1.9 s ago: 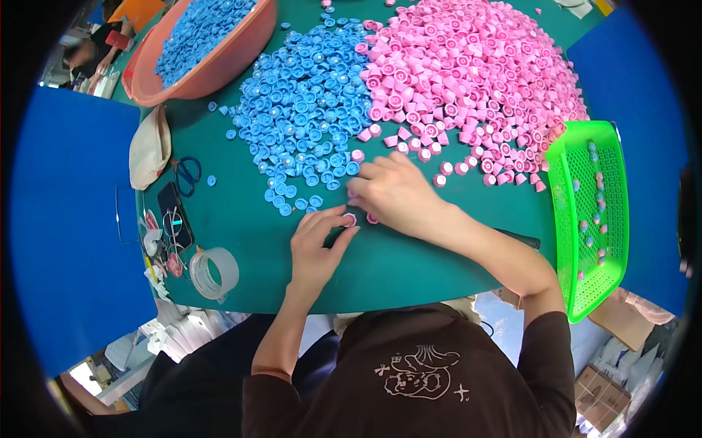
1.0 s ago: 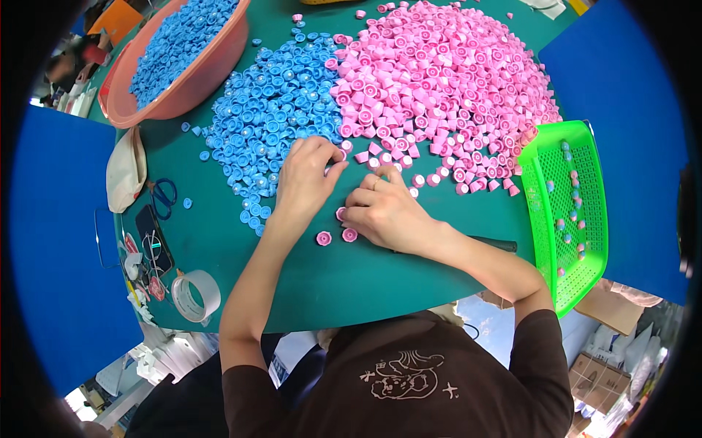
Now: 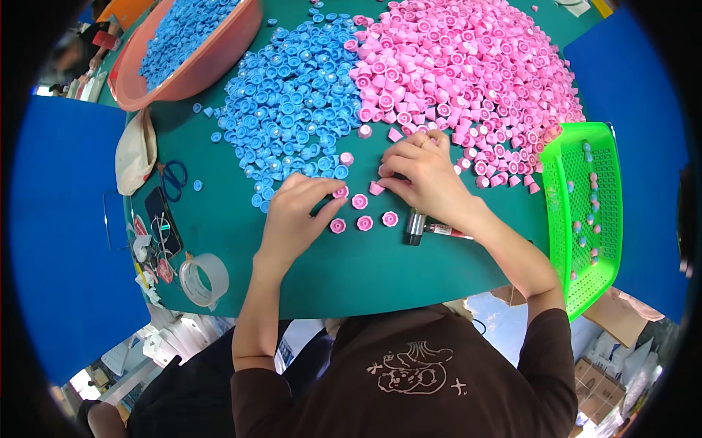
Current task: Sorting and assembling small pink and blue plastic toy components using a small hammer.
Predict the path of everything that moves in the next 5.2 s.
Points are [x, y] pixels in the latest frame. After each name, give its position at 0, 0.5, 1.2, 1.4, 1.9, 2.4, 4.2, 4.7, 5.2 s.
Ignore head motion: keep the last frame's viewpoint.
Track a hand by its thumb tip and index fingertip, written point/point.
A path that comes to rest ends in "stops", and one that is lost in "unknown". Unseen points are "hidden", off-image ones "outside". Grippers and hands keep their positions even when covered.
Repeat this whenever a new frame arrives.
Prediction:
pink plastic cup: [347, 159] [346, 161] [350, 153] [362, 155] [359, 171] [353, 170] [365, 175] stops
left hand: [340, 202]/[342, 187] [341, 172]/[336, 160] [275, 386]/[312, 379] outside outside [337, 183]/[337, 175] [268, 297]/[262, 298] [294, 220]/[272, 201] [283, 214]/[269, 203]
right hand: [386, 182]/[389, 175] [378, 200]/[369, 193] [354, 164]/[350, 154] [361, 162]/[357, 150] [359, 179]/[357, 164] [425, 116]/[420, 105] [537, 342]/[546, 351] [501, 223]/[502, 209] [517, 216]/[516, 195]

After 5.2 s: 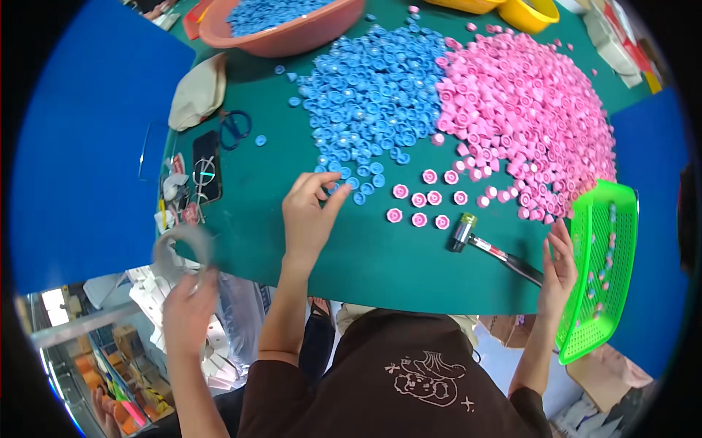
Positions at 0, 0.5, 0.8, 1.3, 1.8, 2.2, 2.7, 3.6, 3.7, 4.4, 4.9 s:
small hammer with black handle: [495, 252] [495, 252] [495, 252] [490, 253] [507, 235] [495, 209] [515, 194] [494, 205] [488, 207] [483, 205] [505, 191]
blue plastic cap: hidden [353, 198] [342, 199] [410, 185] [452, 176] stops
blue plastic cap: hidden hidden hidden hidden hidden hidden [380, 179] [419, 175] [433, 175] stops
left hand: [345, 189]/[335, 175] [354, 204]/[345, 200] [338, 204]/[333, 193] [403, 193]/[402, 174] [447, 187]/[448, 170] [413, 172]/[412, 150] [381, 188]/[383, 174] [415, 186]/[413, 171] [428, 184]/[427, 170] [409, 174]/[409, 157] [410, 145]/[405, 133]
right hand: [546, 253]/[549, 234] [534, 254]/[542, 212] [526, 236]/[516, 207] [513, 278]/[523, 259] [513, 278]/[517, 256] [509, 251]/[514, 222] [524, 244]/[528, 216] [505, 248]/[508, 224] [502, 250]/[505, 224] [498, 246]/[502, 217] [511, 238]/[516, 210]

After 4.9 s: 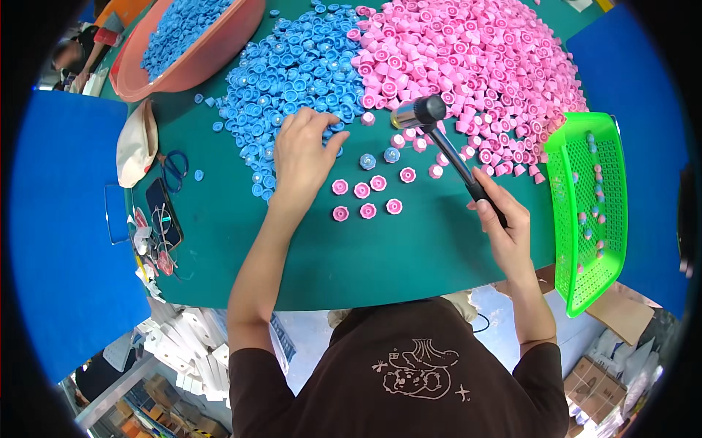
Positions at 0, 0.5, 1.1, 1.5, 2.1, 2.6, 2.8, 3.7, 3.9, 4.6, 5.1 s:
small hammer with black handle: [453, 154] [454, 175] [444, 196] [424, 206] [457, 179] [448, 191] [447, 190] [420, 200] [400, 203] [446, 174] [432, 200]
blue plastic cap: hidden [350, 140] [377, 181] stops
blue plastic cap: hidden hidden hidden hidden hidden hidden [281, 140] [340, 186] stops
blue plastic cap: hidden hidden hidden hidden hidden hidden hidden hidden hidden [264, 148] [361, 189]
left hand: [341, 134]/[331, 123] [351, 146]/[342, 135] [377, 193]/[372, 177] [339, 186]/[332, 173] [282, 148]/[276, 140] [278, 152]/[279, 145] [277, 146]/[274, 139] [343, 198]/[335, 181] [313, 194]/[304, 177] [270, 156]/[259, 146] [362, 201]/[368, 169]
right hand: [475, 204]/[473, 172] [476, 216]/[474, 187] [469, 235]/[466, 207] [460, 242]/[453, 212] [479, 223]/[477, 193] [471, 232]/[470, 202] [470, 232]/[468, 203] [453, 236]/[447, 207] [437, 236]/[426, 204] [470, 218]/[467, 187] [461, 236]/[456, 208]

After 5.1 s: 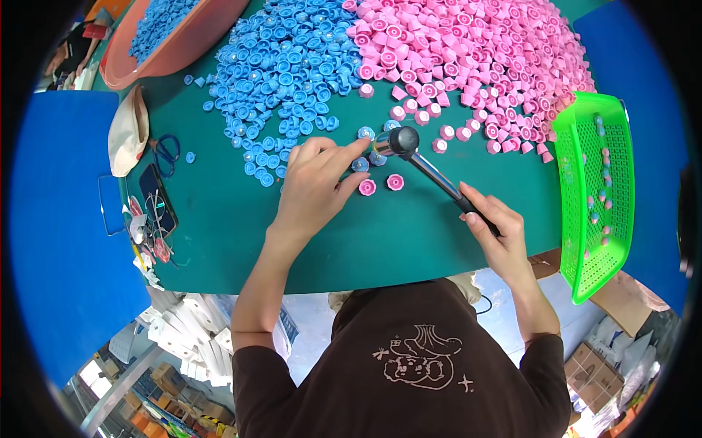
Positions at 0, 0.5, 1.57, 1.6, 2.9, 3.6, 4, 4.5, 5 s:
small hammer with black handle: [435, 176] [408, 181] [468, 161] [469, 160] [476, 174] [468, 171] [462, 179] [440, 193] [422, 201]
blue plastic cap: hidden hidden [372, 136] [389, 146] [394, 142] stops
blue plastic cap: hidden hidden hidden hidden hidden hidden [313, 85] [338, 188] [337, 188]
left hand: [361, 178]/[366, 143] [271, 136]/[266, 125] [360, 130]/[350, 106] [382, 147]/[377, 118] [311, 139]/[306, 135] [315, 94]/[309, 82] [316, 102]/[307, 89] [340, 194]/[335, 182] [341, 198]/[334, 179]
right hand: [466, 215]/[461, 185] [456, 217]/[442, 185] [484, 209]/[484, 177] [486, 207]/[486, 176] [494, 217]/[495, 188] [487, 214]/[489, 183] [482, 220]/[481, 189] [466, 232]/[462, 203] [455, 237]/[449, 210]

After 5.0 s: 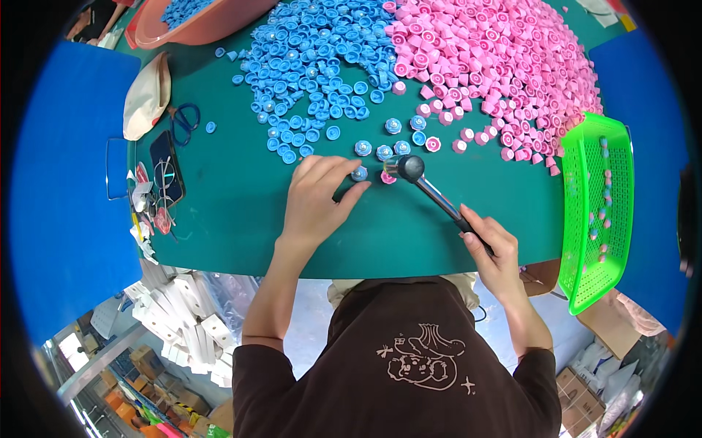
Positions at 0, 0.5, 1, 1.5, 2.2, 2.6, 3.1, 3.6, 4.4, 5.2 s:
small hammer with black handle: [438, 197] [413, 193] [474, 173] [469, 190] [465, 195] [448, 201] [474, 168] [479, 174] [482, 183] [451, 202]
blue plastic cap: hidden hidden [288, 53] [370, 218] [388, 175] stops
blue plastic cap: hidden hidden hidden hidden hidden hidden hidden [319, 35] [414, 167] hidden
left hand: [360, 185]/[356, 165] [301, 146]/[295, 133] [297, 55]/[281, 51] [360, 225]/[367, 210] [390, 185]/[381, 168] [383, 187]/[374, 165] [306, 60]/[299, 54] [325, 43]/[318, 35] [410, 177]/[411, 159] [369, 146]/[366, 128]
right hand: [465, 235]/[462, 208] [452, 228]/[441, 196] [489, 217]/[490, 187] [485, 231]/[486, 202] [482, 236]/[483, 208] [471, 242]/[472, 211] [488, 218]/[491, 187] [492, 217]/[494, 188] [494, 227]/[497, 199] [483, 244]/[483, 213]

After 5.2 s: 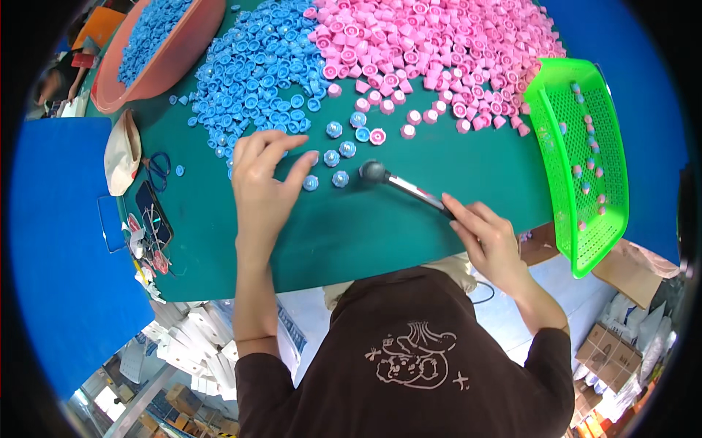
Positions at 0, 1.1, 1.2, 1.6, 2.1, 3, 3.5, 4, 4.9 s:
small hammer with black handle: [415, 192] [462, 145] [467, 147] [413, 156] [435, 159] [454, 166] [445, 176] [465, 164] [457, 162]
pink plastic cup: [377, 137] [380, 140] [390, 143] [390, 143] [390, 143] hidden hidden hidden hidden
blue plastic cap: [333, 129] [333, 129] [333, 129] [333, 129] [333, 129] [333, 129] [333, 129] [333, 129] [330, 159]
blue plastic cap: [362, 134] [362, 134] [362, 134] [375, 152] [391, 176] [393, 164] [394, 157] [394, 157] hidden
blue plastic cap: hidden [368, 172] [368, 172] [368, 172] [368, 172] [368, 172] [368, 172] [368, 172] [337, 174]
left hand: [313, 157]/[304, 142] [361, 145]/[361, 128] [378, 152]/[375, 135] [416, 218]/[420, 205] [394, 189]/[387, 172] unknown
right hand: [459, 227]/[450, 195] [480, 190]/[478, 157] [483, 190]/[481, 159] [454, 192]/[447, 161] [468, 198]/[461, 169] [478, 204]/[474, 179] [474, 215]/[471, 187] [482, 205]/[480, 173] [478, 201]/[476, 175]

